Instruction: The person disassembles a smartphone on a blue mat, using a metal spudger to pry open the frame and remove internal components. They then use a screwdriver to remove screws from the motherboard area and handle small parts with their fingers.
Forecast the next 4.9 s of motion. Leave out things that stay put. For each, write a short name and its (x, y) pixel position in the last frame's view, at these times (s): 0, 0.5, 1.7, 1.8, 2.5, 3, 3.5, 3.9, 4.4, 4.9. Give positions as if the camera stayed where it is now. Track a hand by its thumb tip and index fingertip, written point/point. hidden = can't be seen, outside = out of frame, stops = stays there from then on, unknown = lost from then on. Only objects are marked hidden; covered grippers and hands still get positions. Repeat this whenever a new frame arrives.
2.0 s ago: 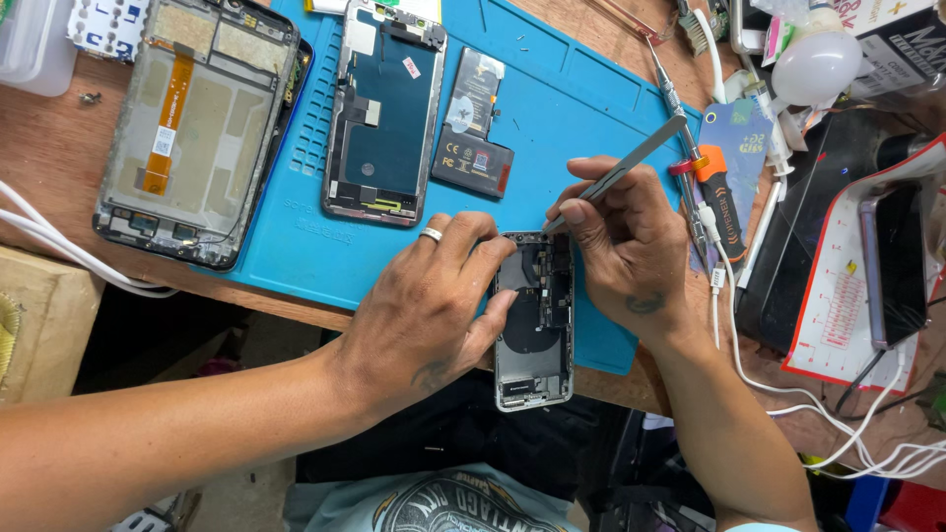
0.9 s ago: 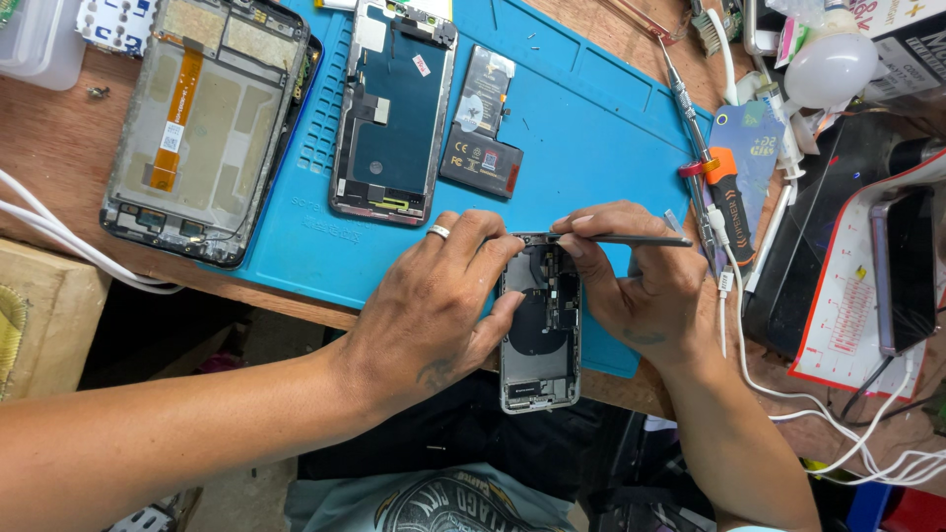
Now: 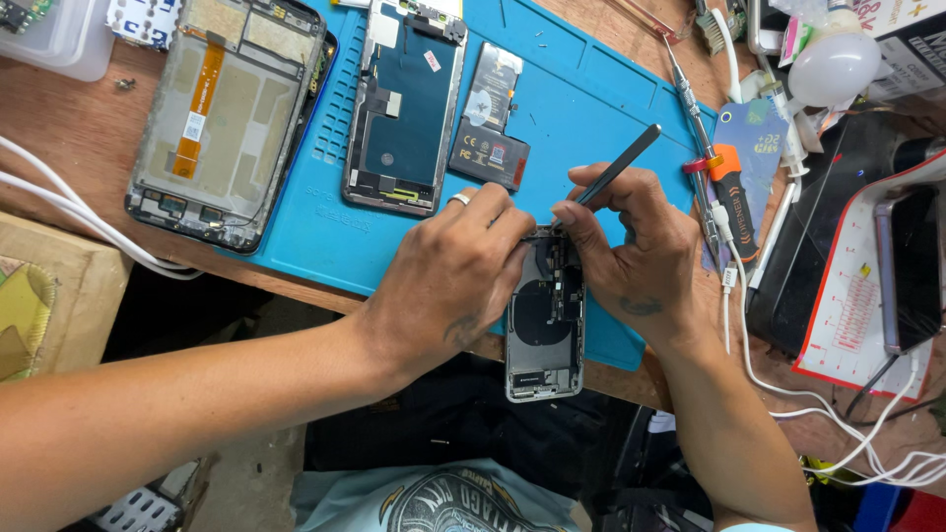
open silver phone housing: (544, 313) (549, 312) (556, 310) (557, 310) (555, 310) (561, 314) (564, 311) stops
metal tweezers: (606, 176) (633, 195) (592, 200) (603, 178) (601, 154) (607, 155) (597, 203) (614, 171) (631, 184) (621, 160)
left hand: (521, 262)/(525, 235) (529, 245)/(519, 238) (524, 255)/(518, 246) (521, 259)/(517, 248) (540, 288)/(542, 235) (550, 252)/(549, 241) (550, 261)/(550, 247) (551, 257)/(553, 241) (547, 266)/(551, 251) (545, 267)/(552, 250)
right hand: (558, 207)/(586, 178) (569, 215)/(597, 193) (559, 217)/(570, 193) (561, 207)/(571, 180) (558, 194)/(568, 165) (563, 195)/(573, 166) (563, 222)/(579, 206) (568, 208)/(582, 181) (593, 206)/(609, 181) (591, 187)/(603, 161)

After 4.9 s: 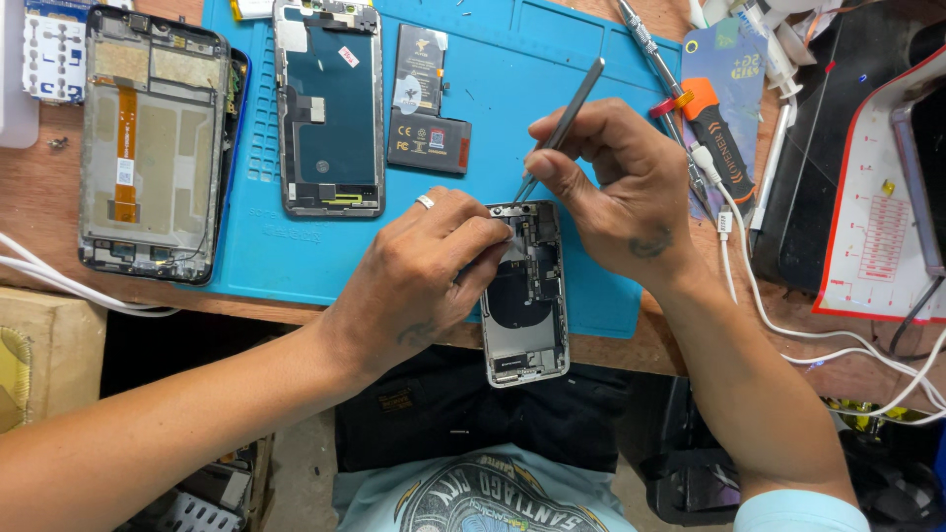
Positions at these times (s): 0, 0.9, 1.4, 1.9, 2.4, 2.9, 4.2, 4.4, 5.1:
metal tweezers: (559, 132) (585, 191) (567, 204) (631, 183) (614, 221) (616, 172) (595, 194) (595, 199) (640, 103)
small camera module with flex cables: (513, 214) (513, 214) (513, 214) (513, 214) (513, 214) (511, 229) (527, 231) (527, 238) (550, 150)
left hand: (500, 257)/(500, 239) (499, 262)/(494, 244) (499, 258)/(492, 242) (498, 261)/(491, 248) (496, 268)/(491, 253) (490, 266)/(487, 249) (493, 254)/(485, 233) (496, 253)/(486, 241) (505, 292)/(489, 292)
right hand: (531, 167)/(543, 136) (553, 234)/(549, 190) (538, 229)/(544, 205) (619, 189)/(597, 233) (600, 224)/(587, 267) (611, 171)/(586, 212) (558, 239)/(557, 236) (558, 244)/(554, 239) (593, 147)/(593, 145)

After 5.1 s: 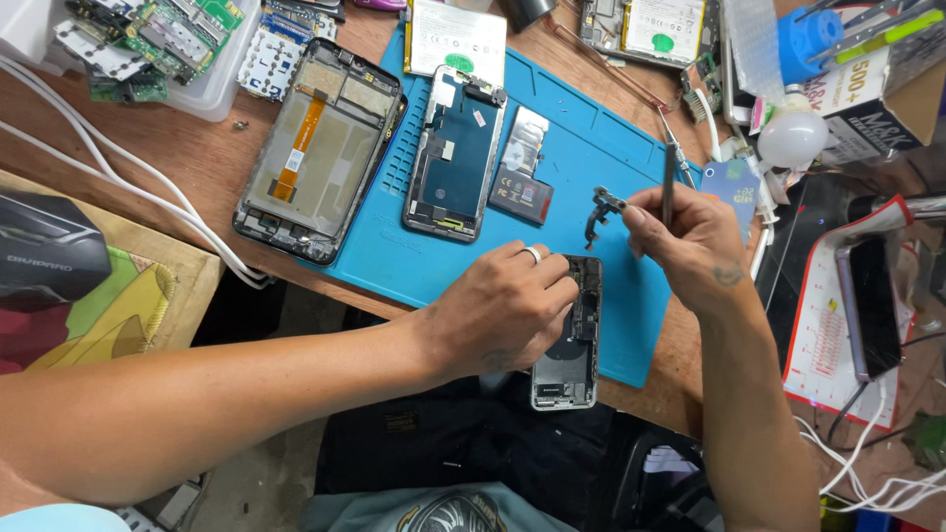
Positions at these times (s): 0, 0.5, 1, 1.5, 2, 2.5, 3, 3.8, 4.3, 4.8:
metal tweezers: (668, 189) (610, 142) (606, 145) (656, 216) (676, 237) (683, 236) (689, 228) (674, 222) stops
small camera module with flex cables: (603, 208) (562, 157) (567, 153) (566, 144) stops
left hand: (558, 310)/(547, 307) (550, 322)/(545, 313) (545, 310)/(541, 309) (546, 305)/(544, 280) (512, 432)/(526, 429) (488, 486)/(485, 479) (470, 474)/(488, 470) (567, 465)/(526, 439) (536, 416)/(535, 391) (540, 417)/(533, 393)
right hand: (630, 214)/(627, 214) (586, 158)/(596, 163) (588, 152)/(595, 150) (635, 222)/(643, 207) (642, 251)/(652, 245) (648, 249)/(659, 240) (654, 237)/(671, 231) (645, 238)/(671, 220) (624, 254)/(644, 246) (599, 277)/(613, 263)

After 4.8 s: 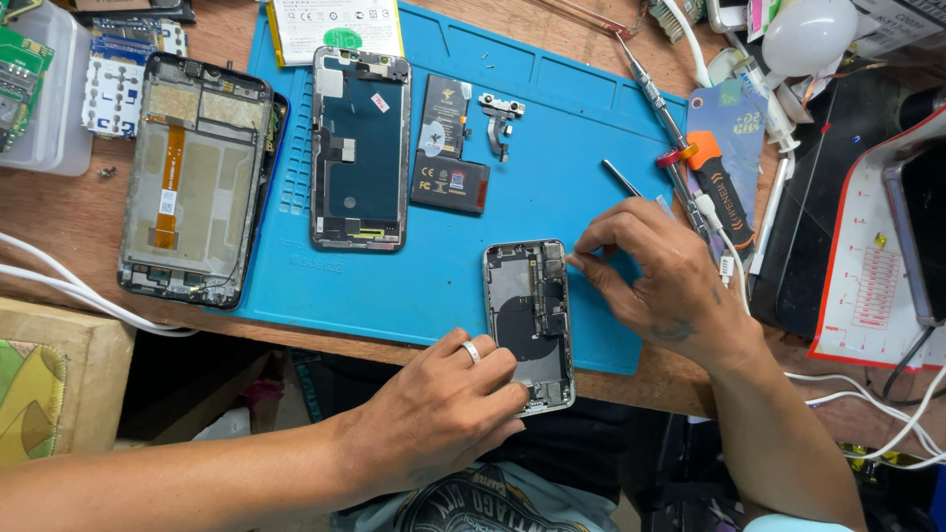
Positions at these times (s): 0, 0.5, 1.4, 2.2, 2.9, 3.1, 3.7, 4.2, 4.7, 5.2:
open silver phone housing: (529, 327) (528, 329) (535, 275) stops
left hand: (517, 431)/(506, 407) (514, 434)/(504, 411) (516, 373)/(488, 365) (518, 378)/(490, 358) (517, 378)/(492, 354) (517, 378)/(490, 354) (518, 376)/(491, 354) stops
right hand: (574, 263)/(586, 247) (561, 308)/(564, 291) (581, 274)/(582, 250) (567, 299)/(563, 280) (591, 279)/(586, 254) (560, 296)/(559, 275) (550, 296)/(550, 276) (542, 293)/(551, 280) (550, 296)/(550, 270) (551, 297)/(548, 273)

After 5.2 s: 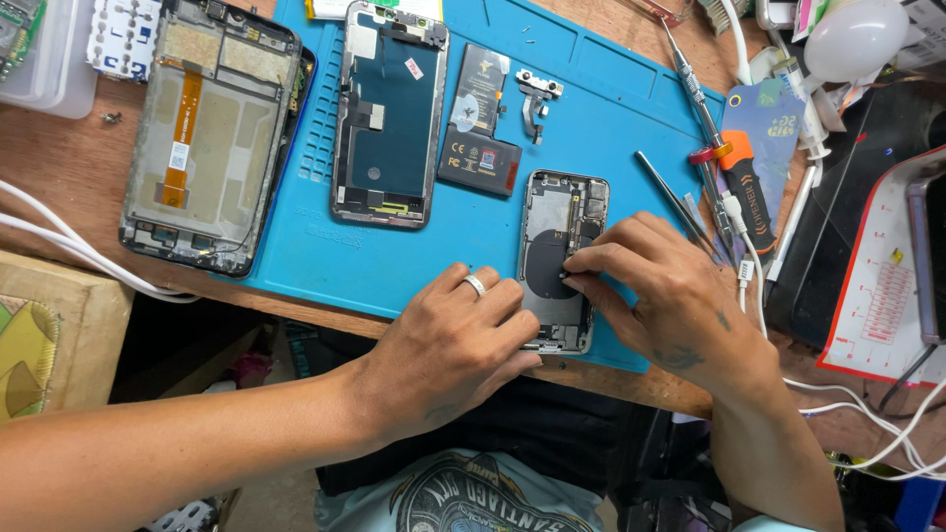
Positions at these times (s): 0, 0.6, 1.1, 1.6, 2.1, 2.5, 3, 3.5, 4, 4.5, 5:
open silver phone housing: (562, 262) (563, 262) (564, 261) (564, 261) (564, 258) (563, 258) (562, 259) (563, 258) (568, 251) (579, 242) (593, 251)
metal tweezers: (676, 199) (676, 199) (676, 199) (676, 199) (676, 199) (676, 199) (676, 199) (676, 199) (676, 199) (676, 199) (708, 204)
left hand: (535, 363)/(515, 340) (532, 362)/(513, 341) (536, 361)/(512, 339) (536, 361)/(512, 339) (534, 358)/(516, 337) (533, 358)/(515, 337) (537, 358)/(517, 337) (537, 359)/(526, 325) (553, 354)/(542, 317) (545, 344)/(551, 315) (563, 348)/(563, 312)
right hand: (573, 286)/(573, 261) (577, 289)/(573, 266) (573, 281)/(586, 263) (576, 290)/(590, 273) (597, 272)/(590, 245) (604, 266)/(584, 245) (615, 283)/(578, 271) (590, 290)/(584, 266) (693, 190)/(712, 166) (709, 191)/(720, 163) (705, 222)/(722, 210)

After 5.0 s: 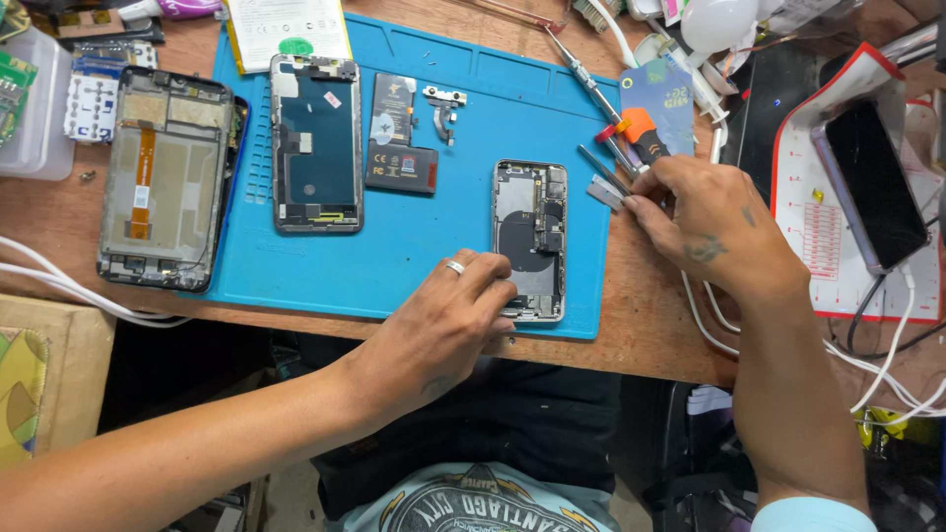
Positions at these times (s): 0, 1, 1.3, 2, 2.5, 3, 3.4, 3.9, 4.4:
metal tweezers: (621, 186) (637, 228) stops
red-capped precision screwdriver: (628, 167) (632, 166) (627, 164) (662, 156) (592, 261) (520, 325) (522, 322) (521, 319) (512, 318)
left hand: (512, 328)/(507, 296) (496, 337)/(489, 297) (472, 414)/(484, 409) (482, 331)/(481, 306) (490, 337)/(494, 287) (486, 338)/(494, 280) stops
right hand: (629, 204)/(643, 192) (629, 185)/(647, 170) (624, 184)/(646, 176) (666, 171)/(681, 161) (588, 266)/(683, 183) (538, 316)/(581, 293) (532, 324)/(575, 295) (519, 319)/(568, 289) (513, 319)/(559, 285)

